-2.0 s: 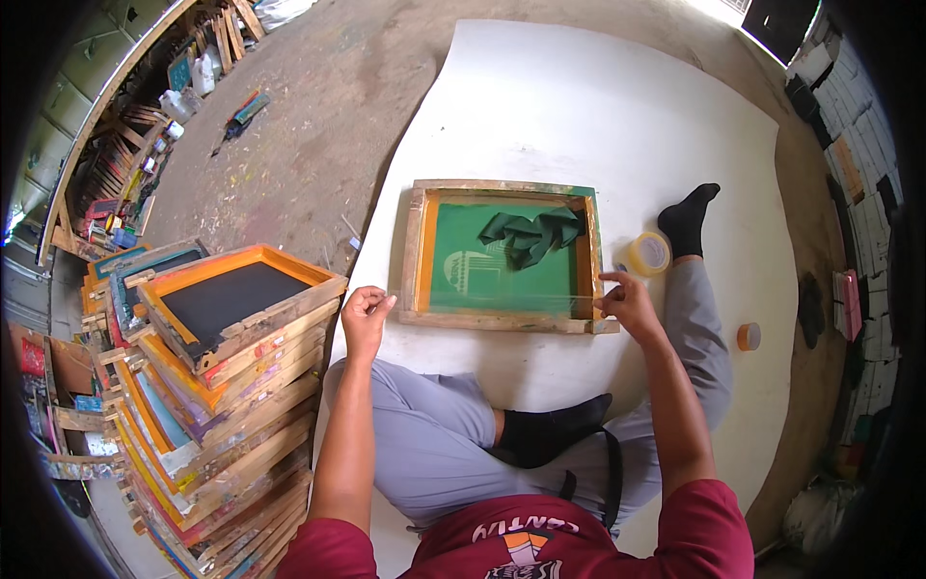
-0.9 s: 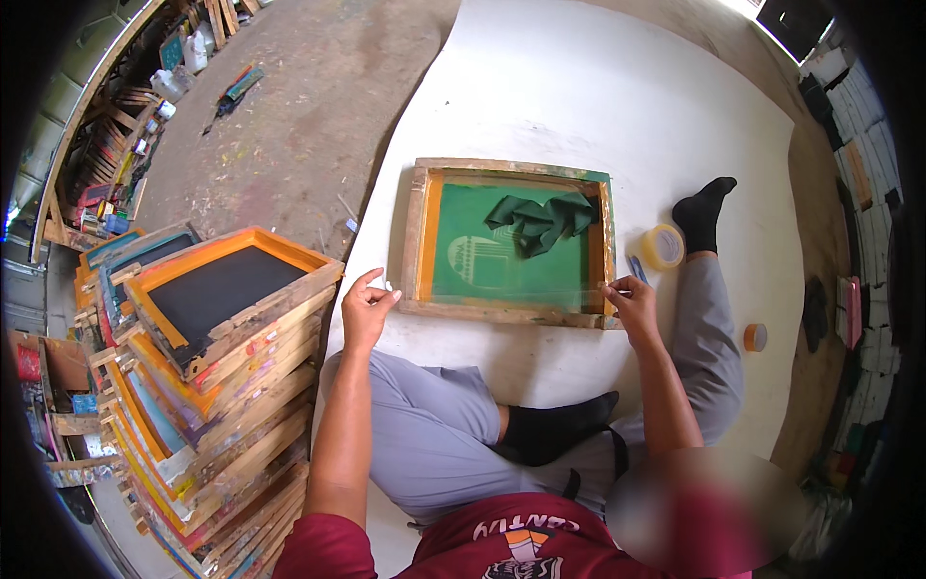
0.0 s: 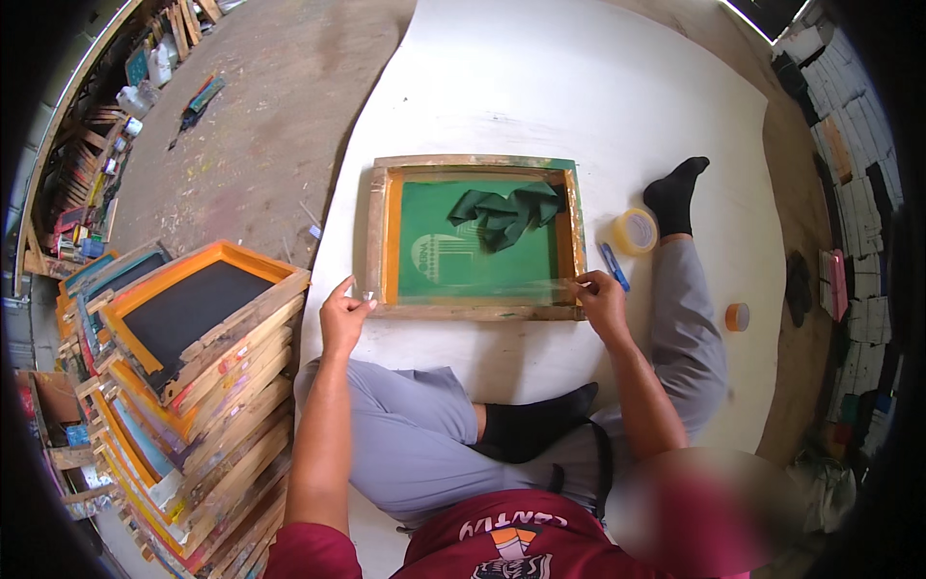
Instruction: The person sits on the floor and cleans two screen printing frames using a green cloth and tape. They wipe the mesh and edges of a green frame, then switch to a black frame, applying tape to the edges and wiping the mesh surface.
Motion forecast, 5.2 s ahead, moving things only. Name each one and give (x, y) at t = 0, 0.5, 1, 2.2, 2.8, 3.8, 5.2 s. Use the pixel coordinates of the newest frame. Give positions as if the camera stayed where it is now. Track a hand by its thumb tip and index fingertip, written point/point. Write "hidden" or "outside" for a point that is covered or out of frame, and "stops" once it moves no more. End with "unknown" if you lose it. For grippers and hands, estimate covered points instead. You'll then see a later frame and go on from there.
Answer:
long strip of clear tape: (475, 292) (474, 292) (473, 300) (479, 308) stops
left hand: (372, 305)/(351, 276) (372, 291)/(363, 280) (379, 304)/(378, 300) (380, 309)/(380, 308) stops
right hand: (575, 286)/(580, 280) (573, 290)/(573, 284) (577, 298)/(571, 290) (576, 310)/(575, 312) (574, 311)/(575, 316) (574, 312)/(575, 317) (568, 313)/(570, 312)

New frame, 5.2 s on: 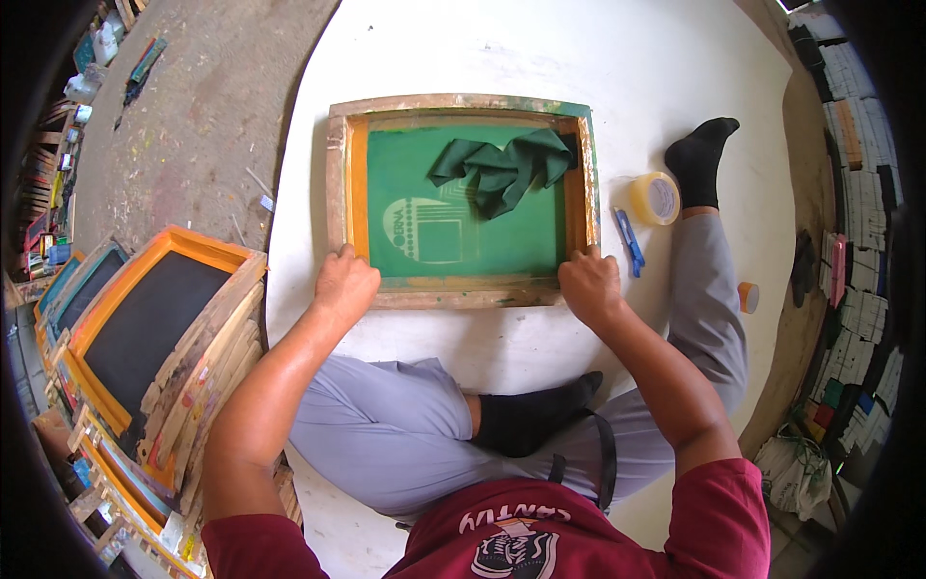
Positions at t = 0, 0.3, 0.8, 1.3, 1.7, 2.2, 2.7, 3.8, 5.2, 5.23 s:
left hand: (357, 284)/(355, 283) (357, 282)/(355, 282) (363, 275)/(360, 263) (335, 250)/(325, 241) (341, 240)/(330, 232) (341, 232)/(331, 226) (343, 227)/(333, 225) (340, 226)/(334, 224) (338, 232)/(331, 233) (339, 231)/(331, 232)
right hand: (573, 285)/(574, 284) (572, 280)/(573, 277) (563, 277)/(564, 273) (473, 311)/(485, 282) (433, 312)/(449, 283) (400, 316)/(414, 285) (379, 315)/(396, 286) (368, 322)/(376, 289) (546, 318)/(553, 286) (549, 318)/(553, 287)

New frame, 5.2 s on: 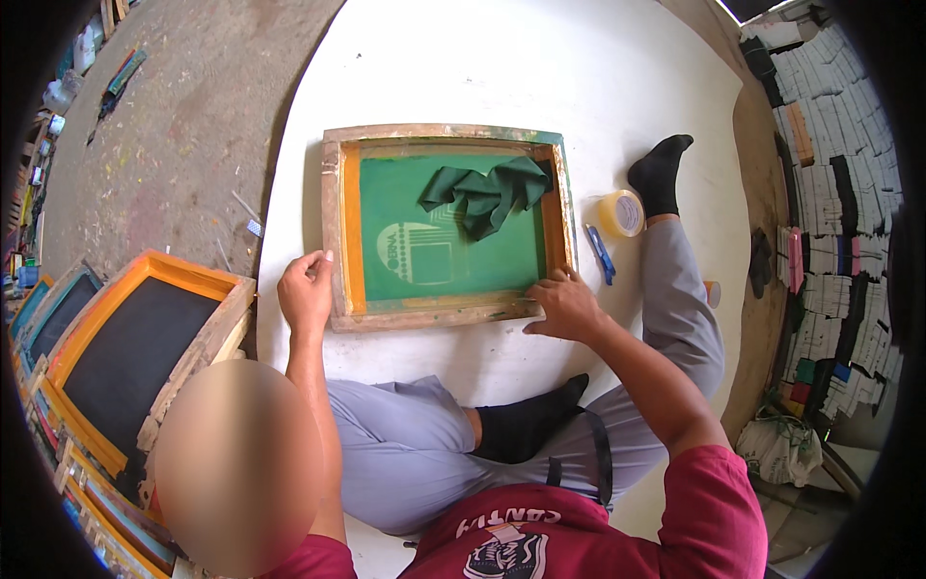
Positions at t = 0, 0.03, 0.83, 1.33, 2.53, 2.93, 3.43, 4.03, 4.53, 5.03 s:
dark green cloth strip: (486, 194) (486, 194) (486, 194) (486, 194) (463, 233) (427, 255) (424, 250) (503, 235) (508, 238) (511, 238)
left hand: (328, 254)/(318, 256) (329, 253)/(318, 255) (337, 261)/(321, 252) (340, 262)/(326, 253) (342, 266)/(328, 259) (343, 266)/(327, 263) (343, 265)/(328, 262) (339, 261)/(324, 259) stops
right hand: (530, 326)/(533, 296) (532, 325)/(533, 297) (371, 343)/(366, 317) (384, 331)/(384, 301) (422, 286)/(422, 277) (375, 343)/(375, 318) (355, 334)/(375, 323) (509, 300)/(537, 301) (561, 314)/(562, 298) (556, 316)/(551, 294)

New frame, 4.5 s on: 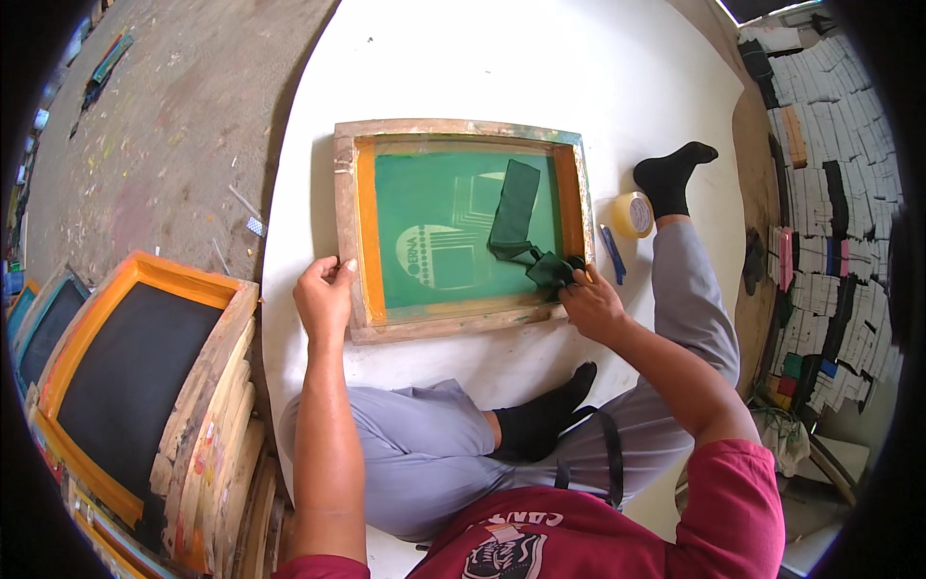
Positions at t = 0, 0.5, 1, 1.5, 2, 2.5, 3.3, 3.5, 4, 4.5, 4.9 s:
dark green cloth strip: (521, 239) (524, 239) (441, 236) (495, 232) (512, 232) (466, 227) (426, 230) (460, 222) (512, 228) stops
right hand: (573, 316)/(574, 300) (568, 318)/(564, 296) (414, 342)/(407, 327) (505, 336)/(529, 300) (550, 336)/(576, 296) (441, 356)/(454, 315) (391, 364)/(396, 324) (445, 351)/(456, 311) (515, 335)/(535, 303) (541, 329)/(562, 298) (542, 330)/(561, 299)

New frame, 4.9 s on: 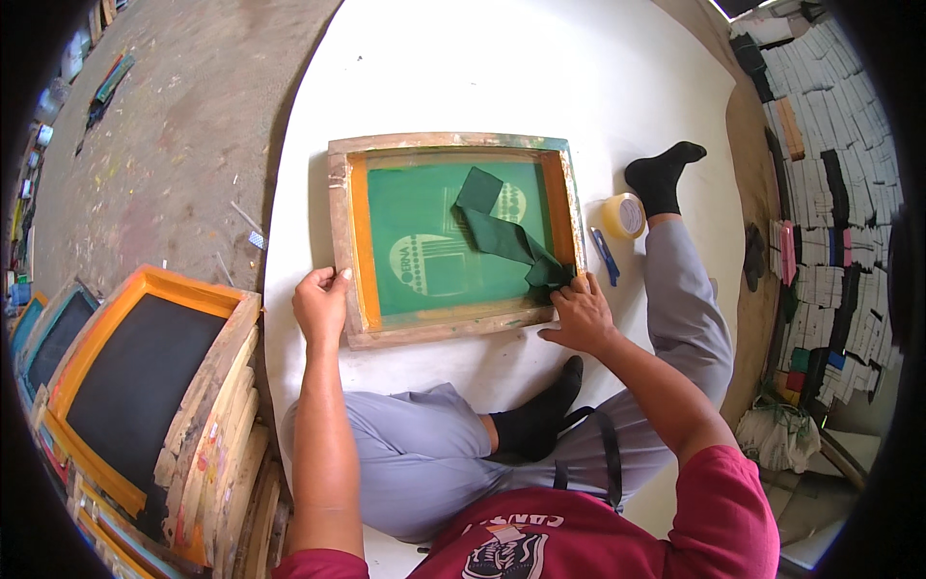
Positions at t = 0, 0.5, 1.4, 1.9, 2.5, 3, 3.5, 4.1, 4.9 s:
dark green cloth strip: (505, 237) (446, 244) (506, 237) (437, 246) (502, 234) (480, 226) (578, 160) (591, 152) (591, 152)
left hand: (343, 272)/(329, 272) (345, 272)/(330, 272) (345, 270)/(332, 272) (343, 271)/(328, 270) (340, 276)/(327, 276) (343, 273)/(329, 274) (339, 267)/(328, 267) (275, 330)/(364, 297) (425, 337)/(493, 285)
right hand: (536, 335)/(554, 303) (396, 366)/(406, 327) (510, 347)/(528, 310) (364, 367)/(381, 330) (524, 307)/(538, 299) (502, 267)/(502, 256) (603, 169)/(614, 156) (382, 330)/(382, 309) (508, 314)/(509, 305)

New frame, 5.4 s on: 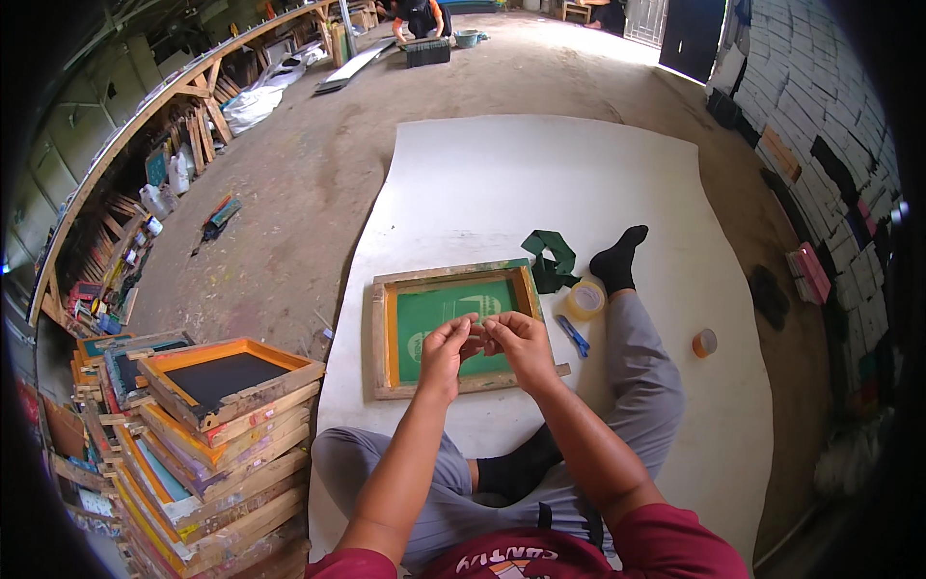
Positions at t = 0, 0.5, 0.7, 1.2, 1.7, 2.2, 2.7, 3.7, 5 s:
left hand: (466, 321)/(475, 318) (465, 326)/(469, 327) (444, 334)/(447, 333) (364, 351)/(372, 351) (334, 352)/(340, 354) (328, 353)/(339, 350) (336, 354)/(341, 352) (334, 357)/(336, 359) (341, 364)/(349, 363)
right hand: (489, 320)/(483, 325) (473, 331)/(467, 334) (452, 330)/(447, 342) (380, 349)/(375, 353) (346, 348)/(349, 341) (339, 348)/(342, 346) (343, 351)/(342, 349) (341, 356)/(341, 349) (338, 338)/(341, 336)

